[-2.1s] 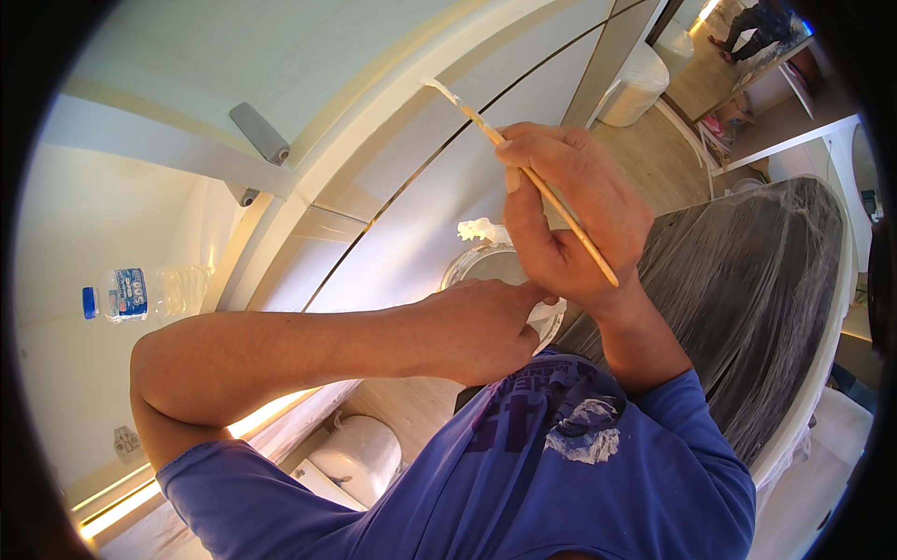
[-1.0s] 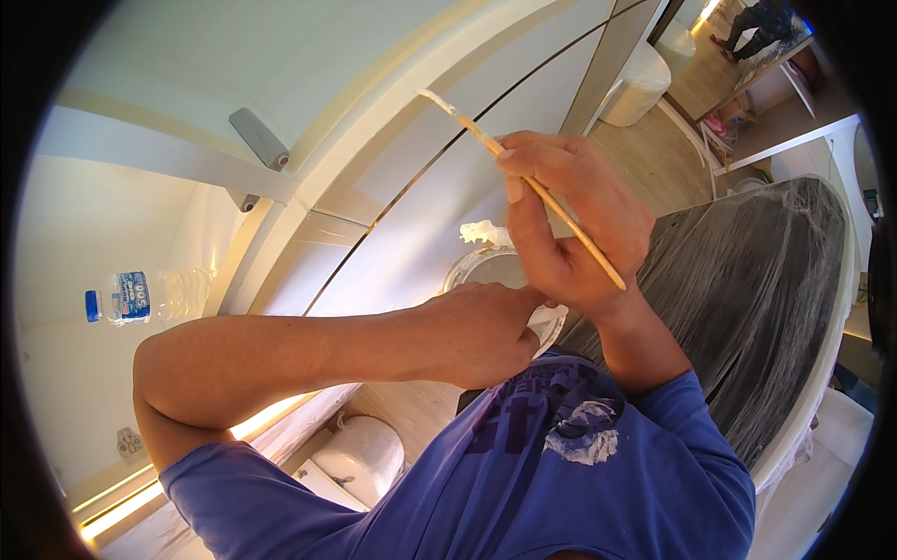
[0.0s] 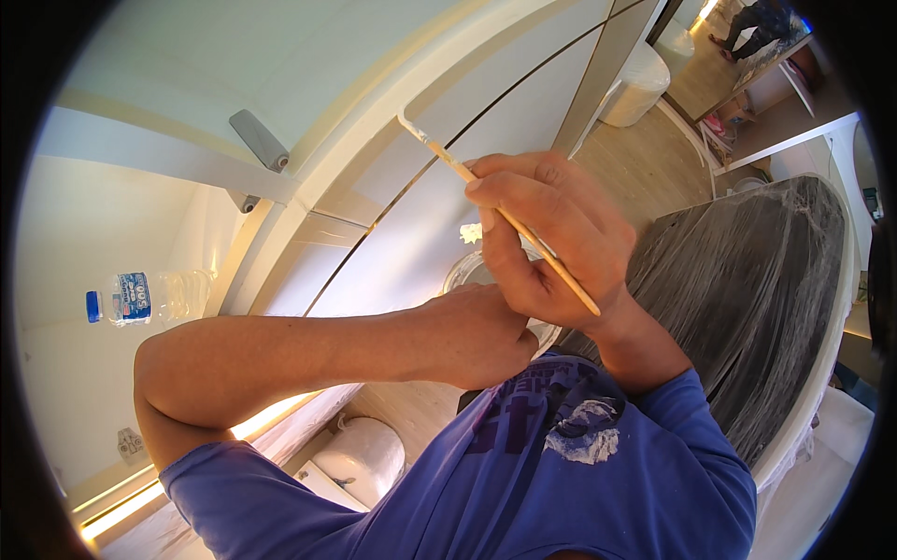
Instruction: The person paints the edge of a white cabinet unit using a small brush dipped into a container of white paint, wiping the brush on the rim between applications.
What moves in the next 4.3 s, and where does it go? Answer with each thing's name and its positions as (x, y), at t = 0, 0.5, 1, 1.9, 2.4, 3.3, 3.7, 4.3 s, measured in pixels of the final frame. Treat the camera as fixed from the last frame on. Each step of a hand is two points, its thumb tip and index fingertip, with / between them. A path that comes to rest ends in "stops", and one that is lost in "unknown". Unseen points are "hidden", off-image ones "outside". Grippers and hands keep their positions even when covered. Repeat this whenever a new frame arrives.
thin wooden paintbrush: (503, 211) (521, 193) (533, 176) (485, 228) (497, 213) (500, 216) (500, 206) (518, 202)
small white paint bucket: (502, 304) (504, 303) (505, 303) (501, 305) (501, 304) (502, 304) (511, 313) (516, 318)
left hand: (526, 335)/(507, 341) (527, 334)/(506, 334) (525, 337)/(535, 307) (521, 338)/(518, 347) (524, 340)/(508, 350) (527, 338)/(509, 348) (513, 338)/(513, 331) (514, 339)/(515, 308)
right hand: (497, 196)/(485, 182) (513, 193)/(502, 171) (522, 171)/(517, 148) (480, 212)/(466, 203) (494, 200)/(476, 187) (496, 202)/(481, 191) (501, 199)/(485, 181) (513, 195)/(514, 173)

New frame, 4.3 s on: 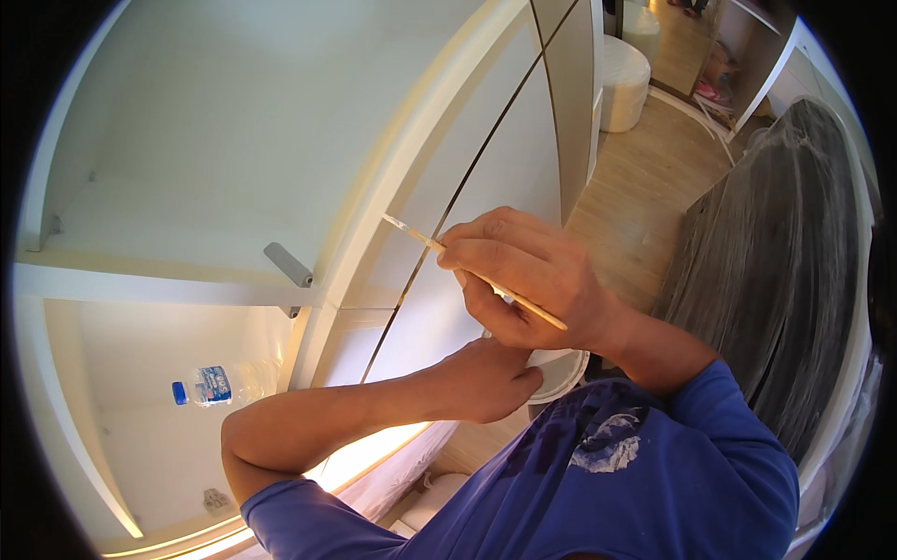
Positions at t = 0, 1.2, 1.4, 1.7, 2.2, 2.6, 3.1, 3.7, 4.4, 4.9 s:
thin wooden paintbrush: (475, 272) hidden hidden hidden (598, 352) (631, 363) (679, 358) (507, 332) (451, 320) (448, 312)
small white paint bucket: (535, 356) (518, 351) (521, 354) (525, 359) (521, 349) (522, 345) (520, 354) (482, 390) (480, 374) (478, 380)
left hand: (534, 375)/(536, 347) (532, 319)/(540, 297) (530, 317)/(536, 297) (537, 323)/(543, 302) (535, 314)/(540, 296) (537, 309)/(544, 287) (537, 327)/(545, 301) (490, 365)/(501, 356) (486, 362)/(502, 352) (486, 376)/(498, 362)
right hand: (476, 264)/(459, 255) (529, 336)/(522, 331) (526, 340)/(503, 319) (528, 329)/(521, 330) (597, 360)/(586, 347) (628, 366)/(621, 355) (690, 364)/(689, 353) (510, 335)/(508, 321) (440, 318)/(438, 309) (436, 310)/(433, 302)

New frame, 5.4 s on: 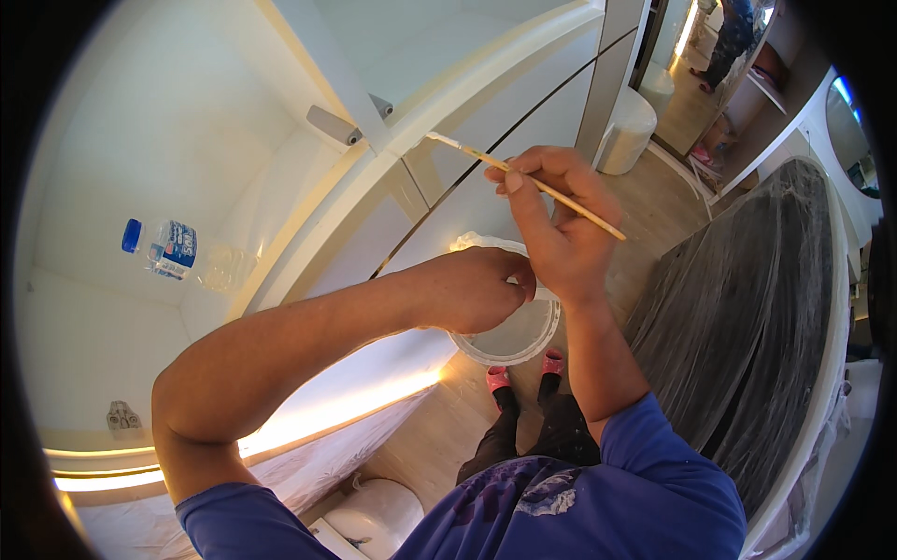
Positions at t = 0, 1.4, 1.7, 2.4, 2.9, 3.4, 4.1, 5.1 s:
thin wooden paintbrush: (527, 179) (534, 172) (538, 165) (535, 166) (532, 172) (547, 157) (552, 154) (520, 196)
left hand: (510, 299)/(514, 302) (511, 307)/(521, 306) (512, 309)/(522, 307) (512, 307)/(522, 306) (510, 307)/(522, 307) (511, 309)/(521, 310) (510, 308)/(518, 312) (500, 317)/(493, 324)
right hand: (514, 177)/(516, 167) (518, 169)/(519, 160) (524, 161)/(525, 152) (524, 160)/(526, 151) (518, 163)/(520, 157) (534, 152)/(534, 145) (539, 148)/(541, 140) (506, 192)/(504, 181)

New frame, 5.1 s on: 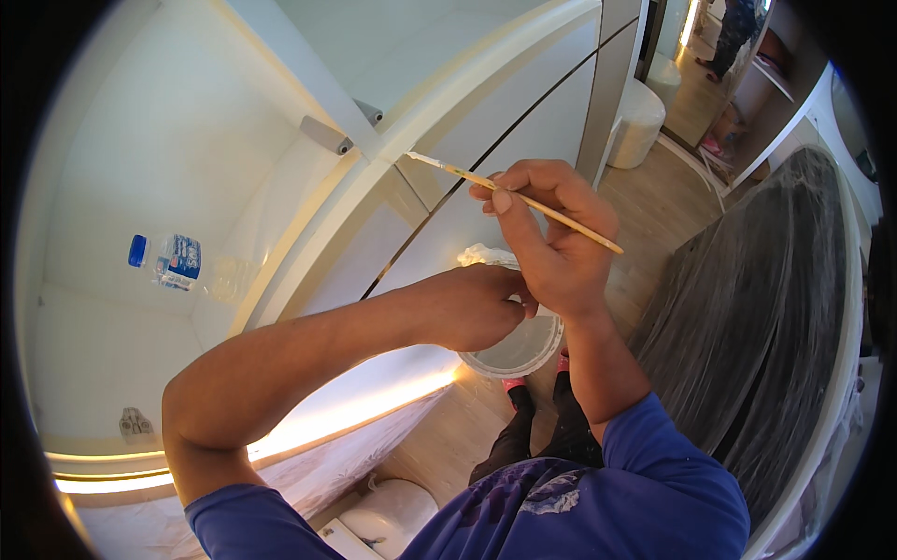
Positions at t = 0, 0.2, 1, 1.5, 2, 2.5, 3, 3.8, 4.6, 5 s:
thin wooden paintbrush: (517, 197) (511, 201) (508, 203) (500, 210) (501, 219) (505, 198) (507, 186) (508, 171) (511, 201) (500, 211)
left hand: (505, 320)/(499, 327) (510, 317)/(510, 322) (511, 310)/(501, 321) (503, 316)/(494, 323) (508, 313)/(503, 323) (515, 318)/(526, 319) (516, 316)/(524, 319) (515, 316)/(525, 318) (518, 317)/(528, 321) (526, 313)/(525, 319)
right hand: (503, 194)/(500, 183) (498, 198)/(495, 185) (492, 203)/(489, 189) (487, 208)/(482, 191) (500, 225)/(484, 212) (505, 204)/(488, 198) (504, 193)/(494, 185) (502, 176)/(498, 164) (498, 206)/(493, 191) (491, 211)/(485, 198)

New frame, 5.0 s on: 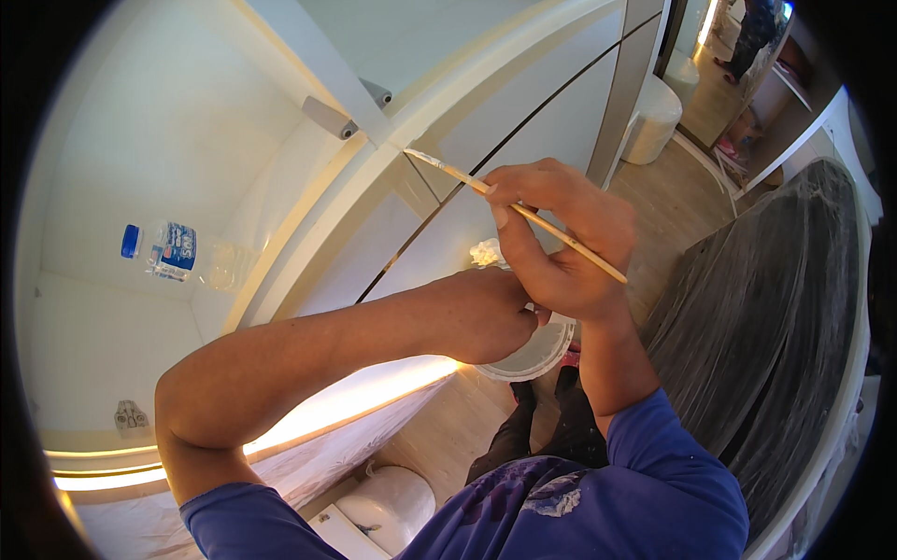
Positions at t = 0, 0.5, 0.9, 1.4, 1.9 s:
left hand: (536, 315)/(534, 320) (530, 316)/(523, 330) (524, 320)/(520, 332) (529, 319)/(533, 323) (524, 320)/(533, 323)

